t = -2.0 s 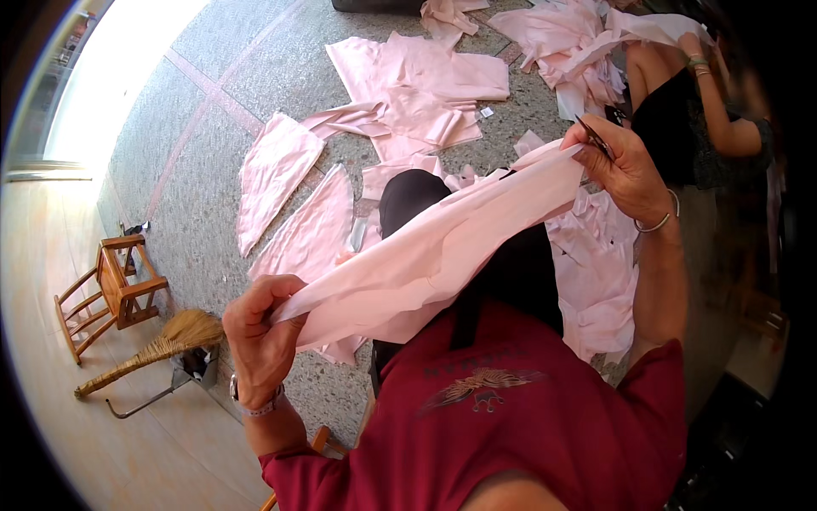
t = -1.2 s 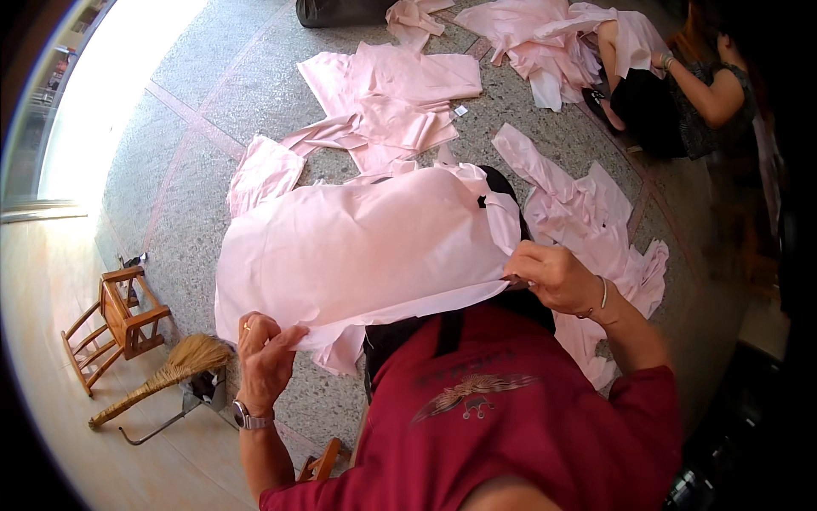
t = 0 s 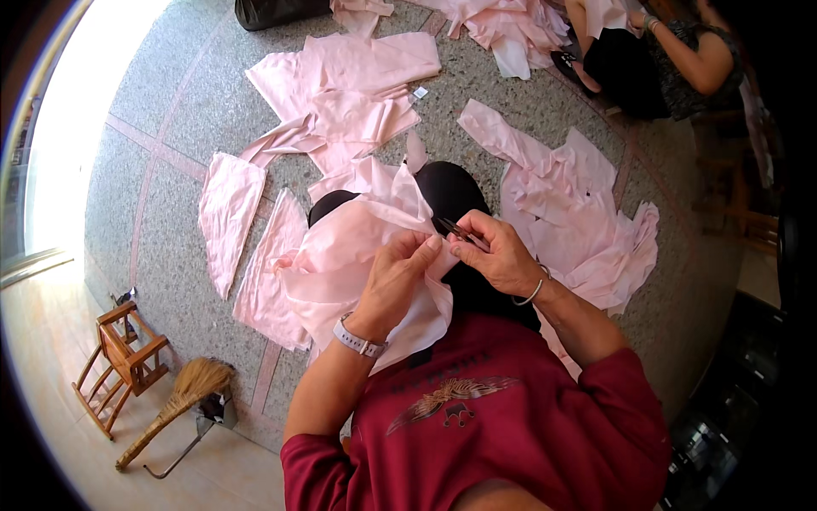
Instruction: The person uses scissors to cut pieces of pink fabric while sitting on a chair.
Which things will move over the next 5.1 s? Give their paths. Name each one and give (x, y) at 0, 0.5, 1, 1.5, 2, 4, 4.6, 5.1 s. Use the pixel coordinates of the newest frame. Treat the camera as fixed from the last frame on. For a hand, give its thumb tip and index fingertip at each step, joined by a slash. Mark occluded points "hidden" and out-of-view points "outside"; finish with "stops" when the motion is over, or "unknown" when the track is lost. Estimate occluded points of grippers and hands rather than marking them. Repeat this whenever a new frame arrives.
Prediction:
small dark scissors: (454, 231) (407, 255) (409, 278) (443, 200) (582, 211) (725, 107) hidden (636, 171)
pink fabric panel with white lining: (364, 275) (344, 276) (345, 284) (356, 283) (223, 357) (236, 163) (220, 91) (279, 173)
large pink garment: (383, 185) (370, 188) (360, 192) (364, 206) (423, 257) (446, 62) outside (464, 92)
left hand: (432, 239)/(437, 242) (412, 292)/(404, 285) (399, 298)/(402, 294) (356, 308)/(359, 308) (128, 403)/(128, 378) outside outside (264, 105)/(264, 103)
right hand: (454, 247)/(458, 244) (413, 263)/(403, 253) (406, 297)/(406, 281) (425, 217)/(430, 234) (565, 225)/(569, 239) (714, 97)/(711, 89) unknown

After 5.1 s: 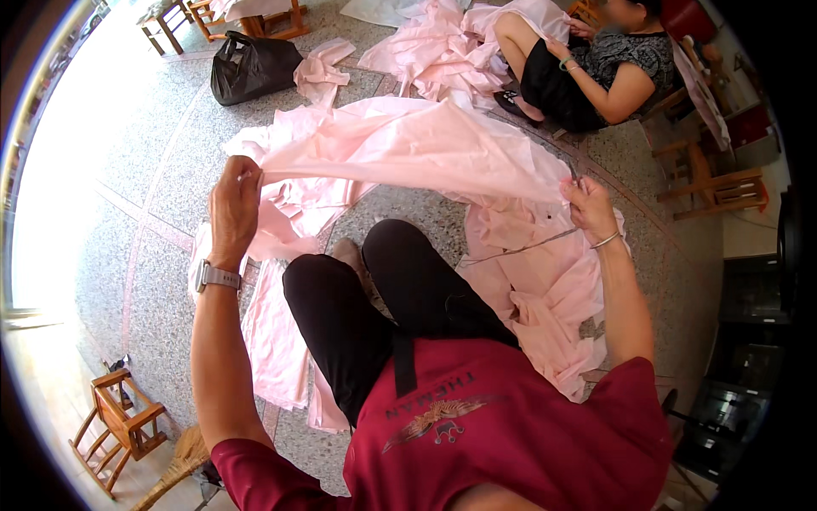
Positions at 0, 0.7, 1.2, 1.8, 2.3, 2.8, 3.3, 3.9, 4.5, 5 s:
small dark scissors: (576, 179) (486, 229) (370, 194) (371, 142) (451, 81) (472, 197) (485, 201) (520, 174) (527, 174) (527, 172)
pink fabric panel with white lining: (268, 230) (312, 234) (344, 227) (350, 215) (289, 203) (349, 308) (368, 309) (367, 300) (374, 290) (359, 283)
large pink garment: (415, 147) (429, 185) (394, 178) stops
left hand: (253, 172)/(252, 171) (304, 223)/(303, 216) (336, 221)/(329, 215) (335, 250)/(325, 251) (208, 257)/(208, 257) (375, 394)/(380, 381) (373, 409)/(374, 396) (368, 408)/(361, 395) (348, 395)/(344, 387) (316, 387)/(310, 384)
right hand: (565, 185)/(563, 185) (481, 240)/(480, 240) (354, 219)/(360, 211) (356, 174)/(360, 171) (423, 108)/(421, 107) (469, 214)/(466, 214) (484, 214)/(480, 215) (511, 188)/(508, 186) (521, 188)/(519, 185) (519, 181)/(518, 180)

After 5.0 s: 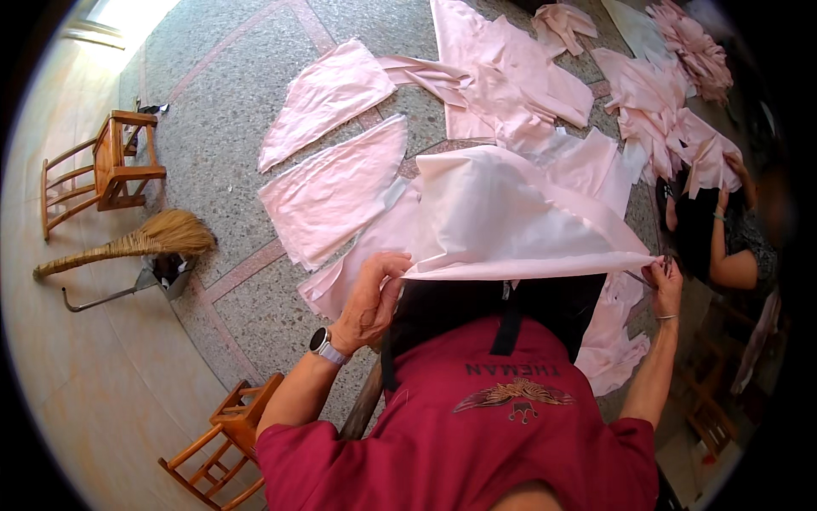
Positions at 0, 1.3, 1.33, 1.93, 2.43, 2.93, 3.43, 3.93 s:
small dark scissors: (665, 263) (655, 257) (655, 256) (653, 251) (654, 253) (656, 257) (657, 261) (661, 263)
pink fabric panel with white lining: (511, 220) (487, 244) (487, 244) (493, 247) (495, 246) (491, 242) (500, 243) (500, 243)
left hand: (402, 281)/(401, 274) (379, 150)/(374, 144) (383, 151)/(377, 145) (381, 161)/(375, 154) (388, 260)/(398, 272) (372, 250)/(385, 249) (399, 306)/(402, 284) (408, 315)/(403, 286)
right hand: (655, 262)/(655, 261) (645, 258)/(645, 260) (644, 257)/(644, 259) (642, 251)/(641, 255) (642, 254)/(641, 257) (646, 256)/(645, 259) (647, 258)/(646, 258) (651, 262)/(651, 262)

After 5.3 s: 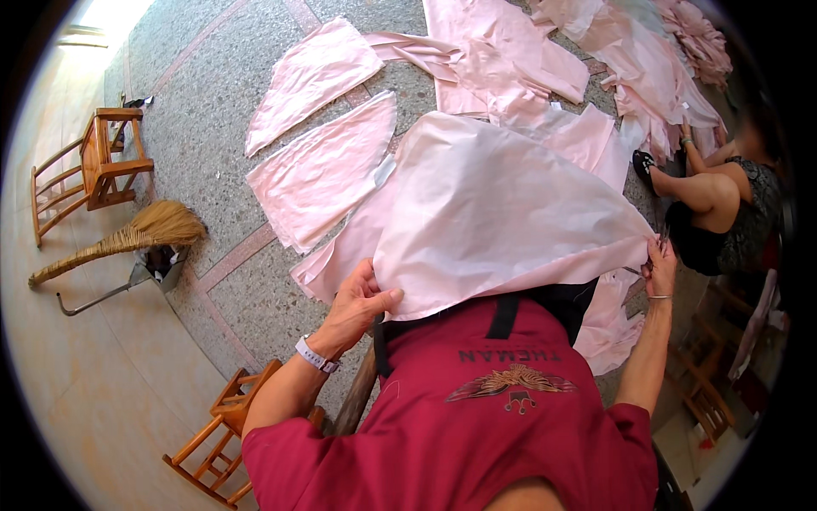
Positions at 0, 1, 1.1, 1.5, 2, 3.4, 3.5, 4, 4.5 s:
small dark scissors: (663, 240) (648, 253) (644, 256) (633, 261) (643, 266) (619, 287) (617, 291) (607, 294) (608, 292)
pink fabric panel with white lining: (492, 215) (505, 221) (509, 221) (497, 221) (531, 218) (545, 217) (536, 217) (525, 218) (525, 219)
left hand: (401, 293)/(395, 260) (361, 262)/(352, 234) (358, 258)/(350, 229) (340, 231)/(330, 190) (537, 272)/(538, 258) (607, 274)/(605, 279) (600, 274)/(600, 280) stops
right hand: (652, 240)/(652, 239) (636, 253)/(637, 251) (632, 256)/(632, 254) (620, 263)/(622, 262) (630, 267)/(631, 266) (621, 300)/(611, 286) (616, 302)/(606, 291) (612, 306)/(599, 299) (612, 302)/(598, 297)

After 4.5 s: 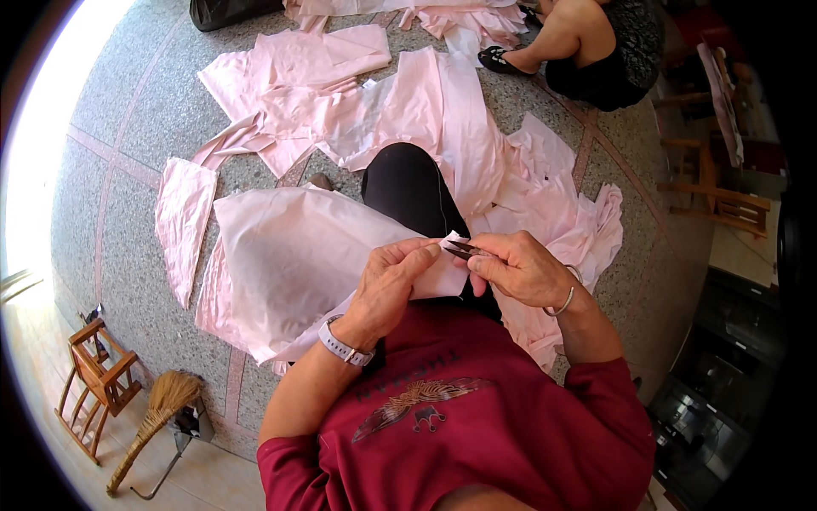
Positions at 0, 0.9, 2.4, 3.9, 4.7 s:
small dark scissors: (466, 250) (465, 239) (463, 240) (493, 194) (458, 241)
left hand: (433, 249)/(449, 251) (428, 241)/(444, 234) (428, 245)/(444, 238) (431, 241)/(440, 240) (423, 239)/(436, 243)
right hand: (475, 260)/(461, 262) (474, 252)/(461, 258) (472, 251)/(461, 260) (477, 206)/(481, 207) (466, 251)/(466, 262)

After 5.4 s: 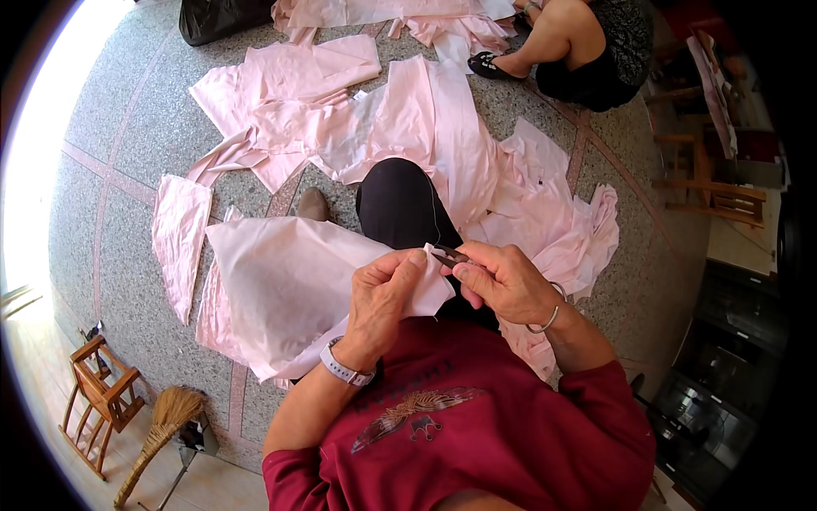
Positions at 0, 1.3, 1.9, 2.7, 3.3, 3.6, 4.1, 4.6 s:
small dark scissors: (451, 257) (475, 196) (481, 201) (434, 272) (423, 270) (422, 274) (444, 324) (437, 271)
left hand: (417, 257)/(431, 259) (419, 255)/(429, 257) (406, 269)/(413, 278) (393, 268)/(411, 273) (398, 272)/(412, 272) (404, 278)/(413, 277) (402, 285)/(411, 279) (420, 295)/(417, 289)
right hand: (460, 269)/(459, 279) (471, 207)/(467, 227) (466, 208)/(470, 211) (438, 280)/(451, 292) (429, 278)/(438, 298) (429, 288)/(438, 304) (448, 327)/(454, 334) (440, 281)/(446, 301)

